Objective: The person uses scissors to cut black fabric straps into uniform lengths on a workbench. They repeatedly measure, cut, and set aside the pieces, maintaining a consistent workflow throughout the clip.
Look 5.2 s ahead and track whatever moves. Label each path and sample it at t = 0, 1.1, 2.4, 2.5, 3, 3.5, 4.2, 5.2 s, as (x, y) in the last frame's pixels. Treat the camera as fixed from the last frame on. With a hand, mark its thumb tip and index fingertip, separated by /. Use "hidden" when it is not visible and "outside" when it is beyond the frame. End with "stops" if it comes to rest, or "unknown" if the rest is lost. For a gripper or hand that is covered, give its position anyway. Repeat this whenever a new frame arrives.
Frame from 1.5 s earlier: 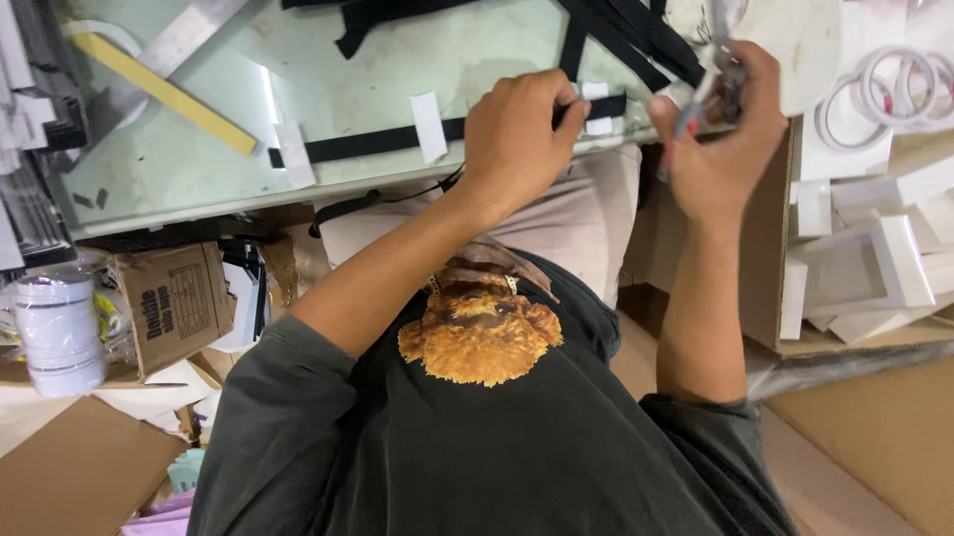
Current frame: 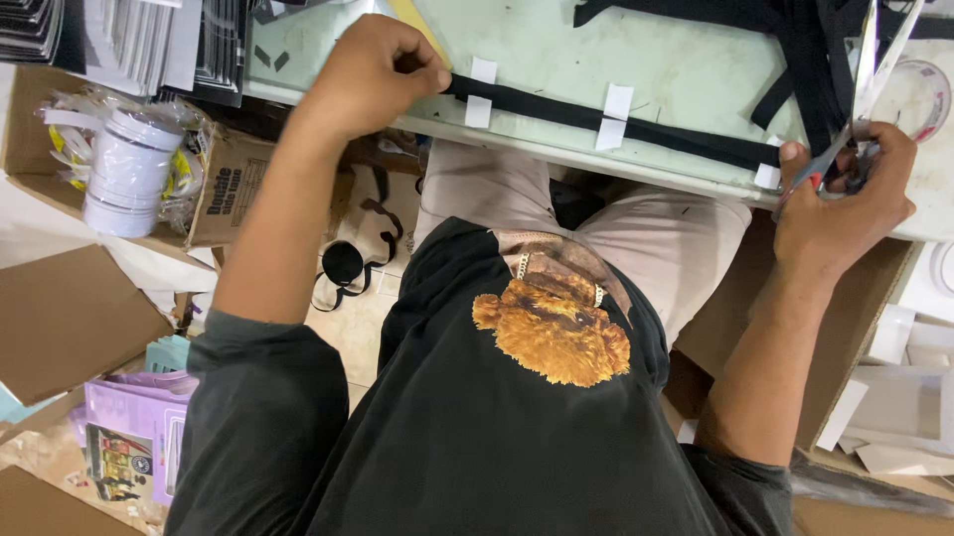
scissors with red and grey handles: (856, 125) (619, 129) (705, 97) (735, 84) (924, 117) (946, 156) (865, 152) (938, 150)
long black fabric strap: (596, 119) outside (612, 106) (596, 106) (687, 150) (787, 166) (687, 143) (503, 5)
left hand: (445, 76)/(442, 90) outside/(578, 16) (638, 96)/(640, 108) (624, 100)/(632, 106) (694, 147)/(717, 134) (788, 161)/(809, 131) (570, 120)/(545, 131) outside/(484, 27)
right hand: (798, 145)/(850, 137) (582, 176)/(582, 144) (638, 122)/(676, 86) (709, 115)/(722, 88) (861, 100)/(918, 95) (853, 156)/outside (809, 167)/(891, 138) (827, 171)/(907, 157)

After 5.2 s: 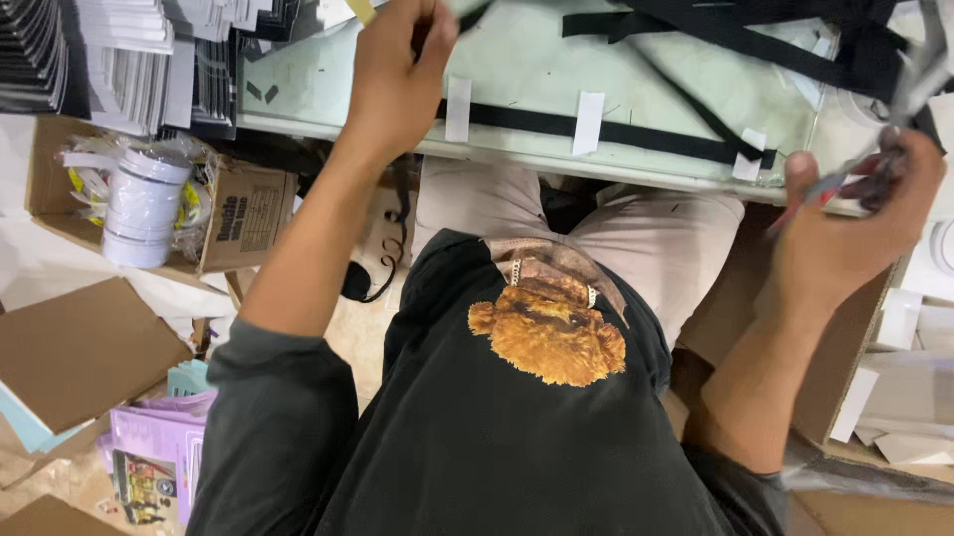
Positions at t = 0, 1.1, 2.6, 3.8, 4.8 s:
scissors with red and grey handles: (888, 127) (606, 123) (920, 147) (835, 142) (734, 194)
long black fabric strap: (455, 24) (594, 12) (760, 152) (658, 148) (427, 140)
left hand: (445, 19)/(440, 46) (589, 11)/(563, 48) (748, 136)/(736, 154) (558, 137)/(545, 146) outside/(446, 18)
right hand: (787, 155)/(859, 135) (569, 138)/(580, 132) (861, 139)/(951, 135) (780, 158)/(854, 128) (683, 190)/(716, 157)

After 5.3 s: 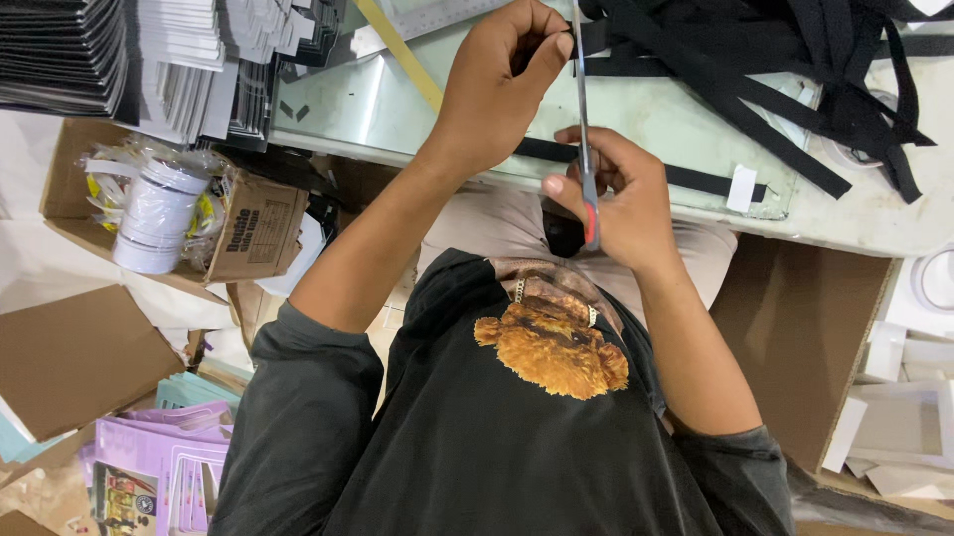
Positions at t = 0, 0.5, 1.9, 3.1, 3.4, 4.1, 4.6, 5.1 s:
scissors with red and grey handles: (584, 146) (582, 134) (920, 216) (829, 168) (827, 167) (870, 190) (605, 161) (588, 148)
long black fabric strap: (534, 45) (519, 57) (758, 200) (633, 180) (616, 164) (491, 51) (590, 88) (533, 62)
left hand: (565, 38)/(559, 62) (558, 40)/(553, 61) (760, 198)/(770, 198) (526, 161)/(512, 175) (470, 128)/(466, 136) (474, 48)/(474, 73) (595, 77)/(581, 99) (562, 51)/(558, 69)
right hand: (545, 178)/(557, 147) (549, 165)/(560, 153) (863, 197)/(917, 190) (770, 183)/(837, 163) (766, 185)/(829, 168) (776, 204)/(838, 188) (568, 210)/(572, 174) (547, 168)/(561, 168)

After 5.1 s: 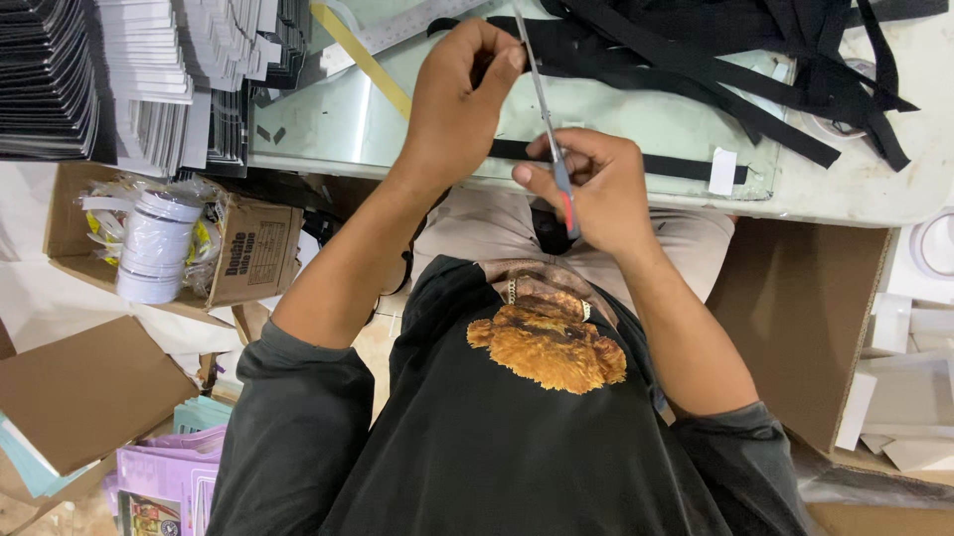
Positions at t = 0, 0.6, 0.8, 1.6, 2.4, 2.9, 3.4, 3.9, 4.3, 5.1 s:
scissors with red and grey handles: (555, 146) (639, 182) (645, 170) (723, 161) (804, 152) (786, 144) (790, 131) (792, 130) (627, 258) (556, 159)
long black fabric strap: (489, 65) (597, 214) (583, 234) (599, 211) (744, 174) (622, 170) (589, 157) (586, 156) (529, 56) (513, 52)
bunch of cut black straps: (745, 48) (745, 48) (745, 48) (766, 57) (807, 76) stops
left hand: (516, 52)/(515, 71) (597, 211)/(604, 195) (598, 227)/(598, 213) (627, 202)/(638, 196) (741, 171)/(740, 161) (508, 170)/(507, 169) (430, 133)/(438, 138) (415, 134)/(410, 144) (485, 67)/(487, 81) (513, 53)/(511, 73)
right hand: (515, 169)/(530, 167) (587, 221)/(612, 178) (597, 227)/(623, 180) unknown

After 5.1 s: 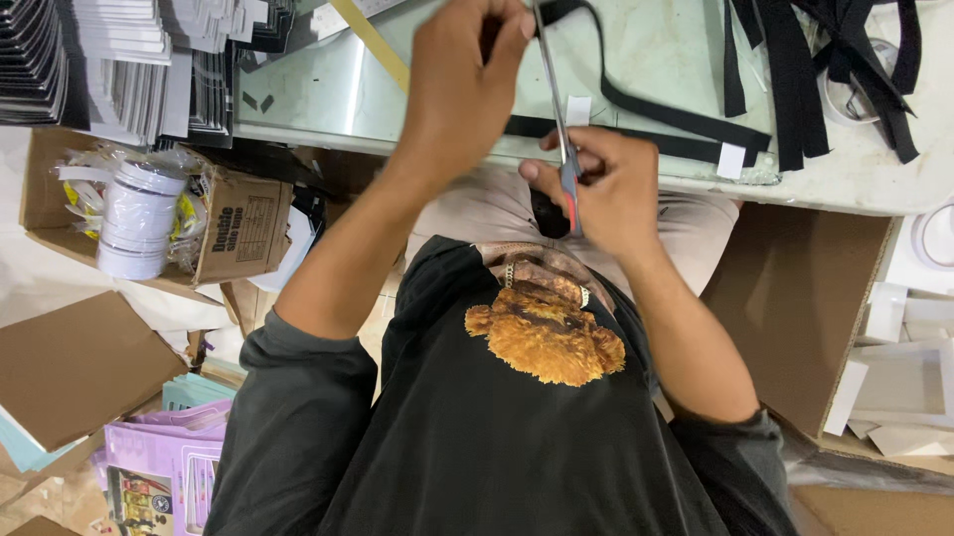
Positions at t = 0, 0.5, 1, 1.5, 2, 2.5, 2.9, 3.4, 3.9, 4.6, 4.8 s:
scissors with red and grey handles: (562, 137) (553, 124) (539, 111) (616, 89) (704, 142) (746, 182) (725, 197) (852, 233) (866, 138) (823, 125) (815, 124)
long black fabric strap: (522, 18) (475, 7) (488, 10) (555, 98) (580, 163) (603, 232) (618, 226) (720, 161) (741, 155) (722, 152) (665, 153)
left hand: (522, 20)/(518, 41) outside/(485, 21) (491, 6)/(480, 36) (541, 90)/(571, 74) (543, 195)/(556, 195) (560, 248)/(575, 246) (614, 253)/(613, 239) (729, 160)/(729, 165) (744, 151)/(725, 165) (701, 148)/(689, 152) (598, 150)/(592, 158)
right hand: (520, 167)/(537, 156) (512, 145)/(523, 125) (497, 133)/(515, 117) (556, 117)/(576, 74) (592, 211)/(638, 157) (626, 226)/(671, 197) (621, 227)/(670, 203) (804, 187)/(896, 179) (800, 145)/(898, 119) (774, 160)/(834, 120) (773, 162)/(833, 119)

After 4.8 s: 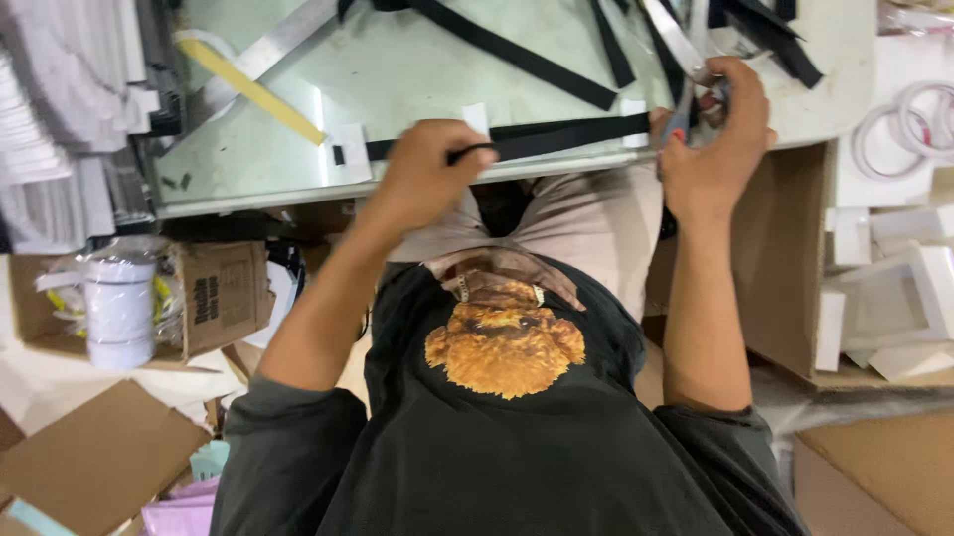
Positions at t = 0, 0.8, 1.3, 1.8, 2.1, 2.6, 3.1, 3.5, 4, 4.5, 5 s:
scissors with red and grey handles: (690, 77) (696, 71) (695, 73) (690, 78) (505, 220) (457, 147) (451, 121) (532, 78) (586, 78) (610, 106) (594, 123)
long black fabric strap: (559, 138) (476, 156) (478, 138) (385, 107) (364, 38) (422, 84) (377, 78) (459, 150) (462, 177) (505, 241) (478, 216)
left hand: (494, 151)/(494, 159) (336, 187)/(297, 202) (323, 150)/(330, 153) (308, 118)/(311, 136) (352, 48)/(357, 83) (414, 83)/(416, 104) (401, 66)/(405, 85) (468, 141)/(486, 135) (443, 184)/(452, 178) (495, 249)/(502, 222) (484, 214)/(496, 197)
right hand: (666, 122)/(702, 70) (665, 118)/(692, 75) (664, 120)/(689, 84) (637, 121)/(690, 78) (475, 243)/(478, 201) (431, 198)/(437, 161) (432, 167)/(443, 161) (472, 150)/(498, 98) (520, 144)/(549, 101) (520, 202)/(555, 136) (503, 216)/(536, 165)

